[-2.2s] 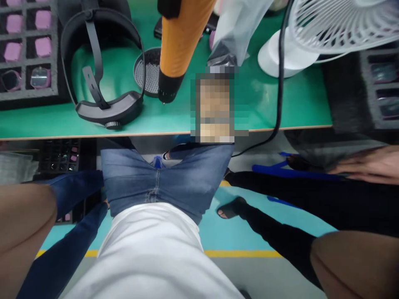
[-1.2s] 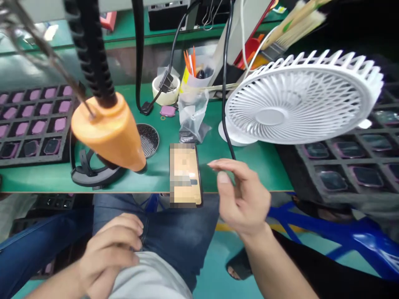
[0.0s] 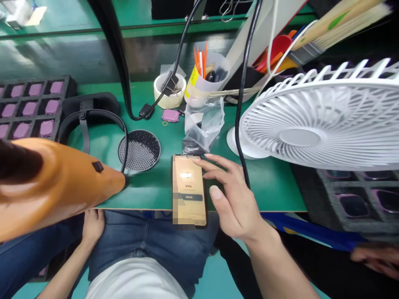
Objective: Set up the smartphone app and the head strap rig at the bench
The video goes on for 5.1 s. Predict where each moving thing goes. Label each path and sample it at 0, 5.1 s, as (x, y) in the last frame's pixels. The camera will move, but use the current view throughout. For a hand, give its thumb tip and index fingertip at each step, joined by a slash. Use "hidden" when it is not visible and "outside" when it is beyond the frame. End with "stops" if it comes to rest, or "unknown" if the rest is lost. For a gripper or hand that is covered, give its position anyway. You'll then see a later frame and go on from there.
right hand: (210, 187)/(203, 179) (217, 206)/(205, 203)

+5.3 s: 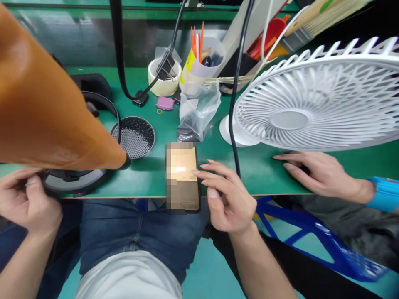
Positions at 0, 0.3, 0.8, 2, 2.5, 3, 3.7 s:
black head strap rig: (84, 137) (84, 137) (84, 137) (37, 205) (20, 202) (7, 245) (71, 247)
left hand: (49, 173)/(40, 172) (43, 174)/(43, 168) (59, 156)/(43, 144) outside unknown
right hand: (212, 190)/(204, 184) (206, 186)/(202, 180) (209, 183)/(204, 178) (112, 254)/(95, 249) (88, 250)/(113, 188) (100, 245)/(106, 202) (128, 242)/(117, 210)

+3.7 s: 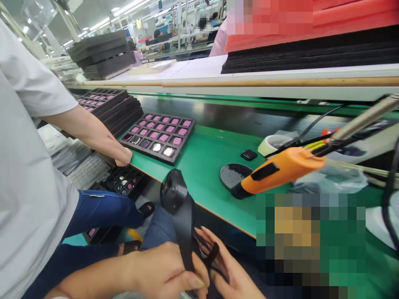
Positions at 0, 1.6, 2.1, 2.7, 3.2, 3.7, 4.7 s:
black head strap rig: (186, 228) (163, 231) (156, 231) (149, 245) (165, 234) (171, 222) (184, 230)
right hand: (207, 268)/(202, 230) (160, 262)/(168, 224) (149, 251)/(148, 228) (132, 286)/(141, 228) (175, 264)/(169, 235) (180, 241)/(177, 217) (204, 255)/(195, 227)

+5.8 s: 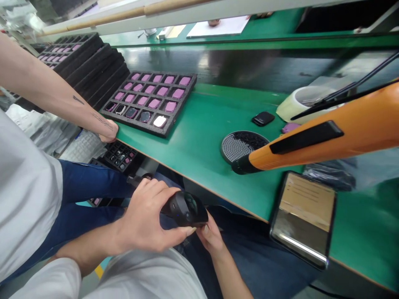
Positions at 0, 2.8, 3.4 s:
black head strap rig: (178, 208) (206, 207) (221, 213)
right hand: (203, 226)/(192, 200) (236, 212)/(247, 176) (248, 202)/(260, 166)

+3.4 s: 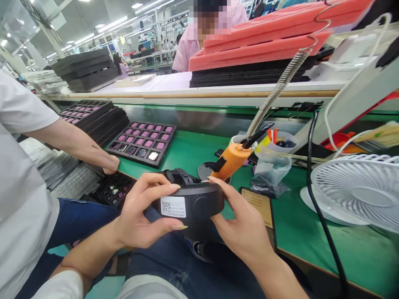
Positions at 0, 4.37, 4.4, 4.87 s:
black head strap rig: (190, 202) (151, 171) (151, 173) (132, 180)
left hand: (181, 226)/(177, 187) (114, 178)/(117, 159) (115, 180)/(118, 159) (78, 168)/(93, 179)
right hand: (207, 200)/(208, 179) (227, 228)/(222, 215) (227, 228)/(222, 215) (173, 215)/(183, 190)

